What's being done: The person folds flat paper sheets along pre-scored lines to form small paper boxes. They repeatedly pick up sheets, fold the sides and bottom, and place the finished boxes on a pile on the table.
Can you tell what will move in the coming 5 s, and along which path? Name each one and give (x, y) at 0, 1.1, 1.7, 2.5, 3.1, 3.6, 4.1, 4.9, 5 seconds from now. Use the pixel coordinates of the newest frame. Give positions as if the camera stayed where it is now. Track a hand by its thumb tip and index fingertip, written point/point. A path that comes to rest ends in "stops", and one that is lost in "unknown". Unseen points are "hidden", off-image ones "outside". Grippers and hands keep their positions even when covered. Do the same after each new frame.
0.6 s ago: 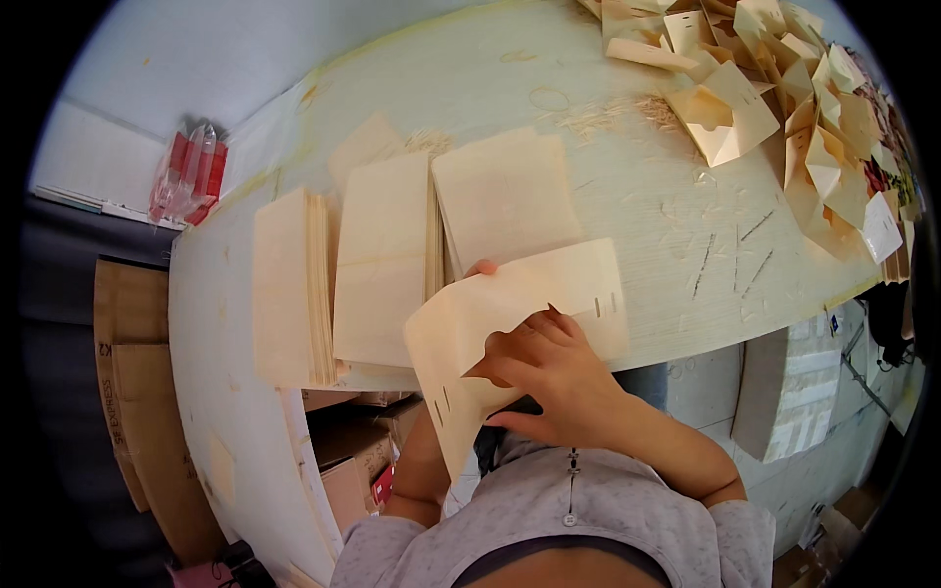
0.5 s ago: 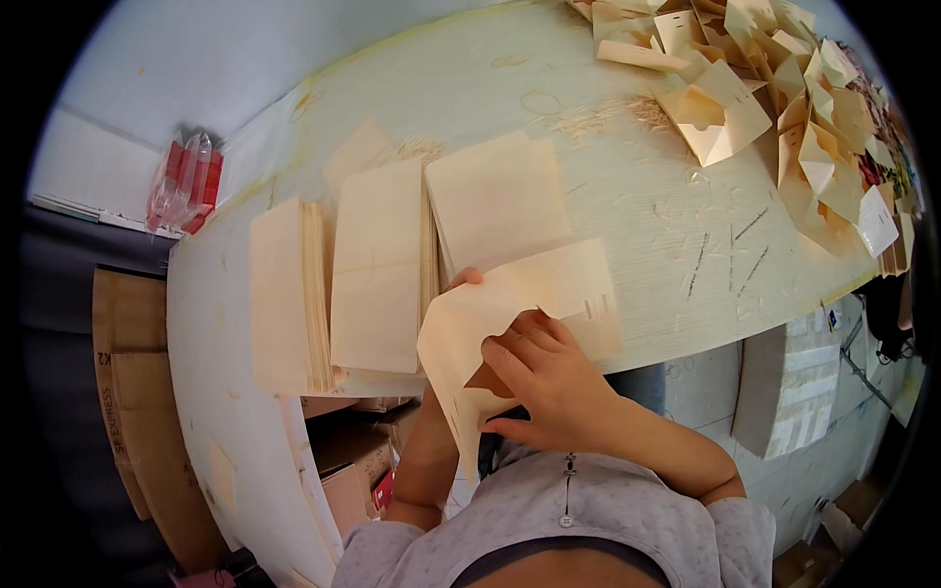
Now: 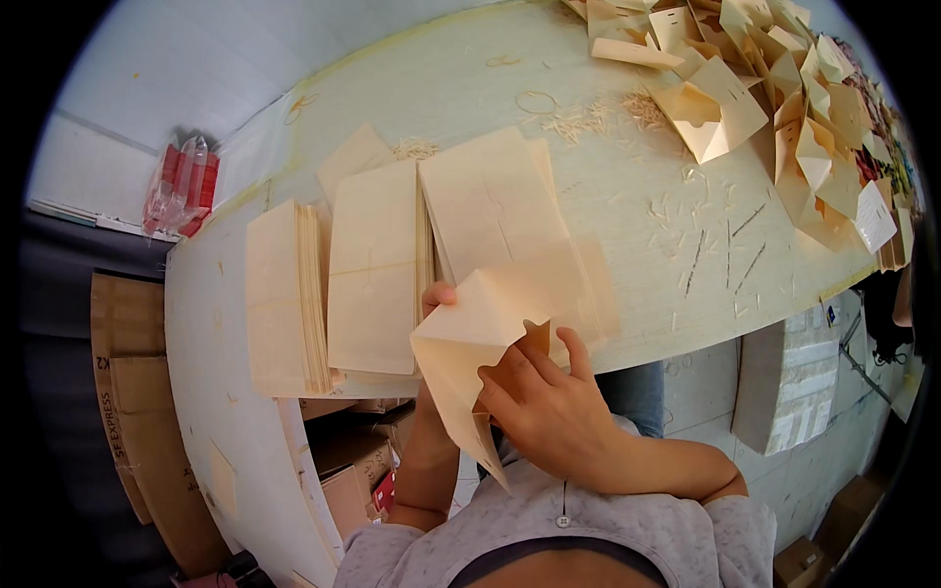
cream folded paper box: (485, 335) (442, 335) (471, 332) (537, 327) (619, 348) (597, 333) (625, 316) (796, 36) (796, 36)
left hand: (459, 343)/(455, 290) (392, 319)/(418, 262) (404, 326)/(429, 264) (443, 300)/(486, 278) (578, 325)/(585, 311) (540, 290)/(560, 295) (541, 283)/(562, 272) (472, 366)/(466, 335) (480, 375)/(473, 342)
right hand: (503, 406)/(488, 378) (567, 394)/(571, 382) (523, 378)/(541, 355) (601, 333)/(588, 310) (684, 336)/(659, 323) (668, 323)/(653, 310) (717, 311)/(709, 277) (569, 291)/(599, 237) (555, 303)/(588, 249)

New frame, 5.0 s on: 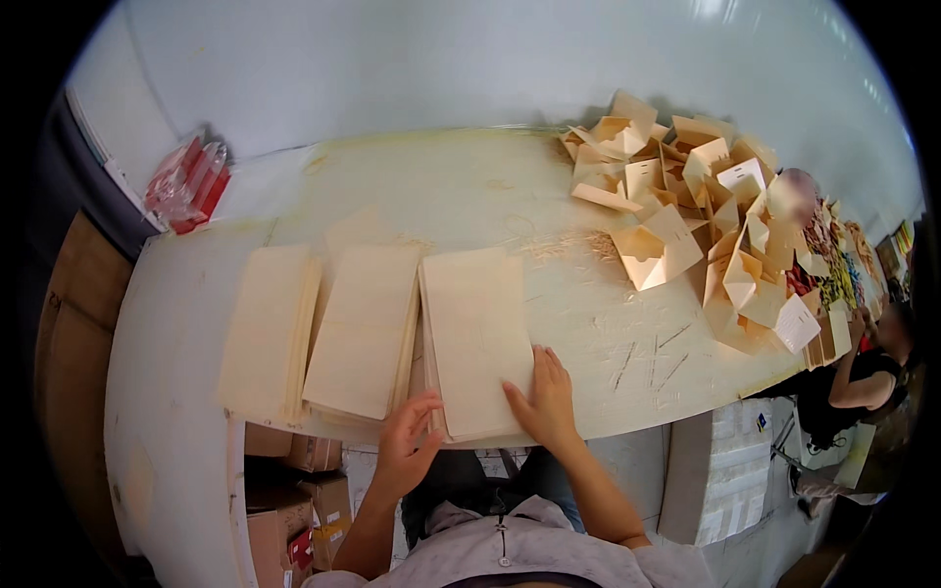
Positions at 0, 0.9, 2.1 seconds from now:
flat pre-scored cream paper sheet: (478, 343) (480, 356) (467, 209)
left hand: (440, 432)/(438, 404) (439, 451)/(435, 422) (501, 272)/(511, 254)
right hand: (507, 386)/(540, 347) (528, 380)/(533, 372) (527, 296)/(537, 273)

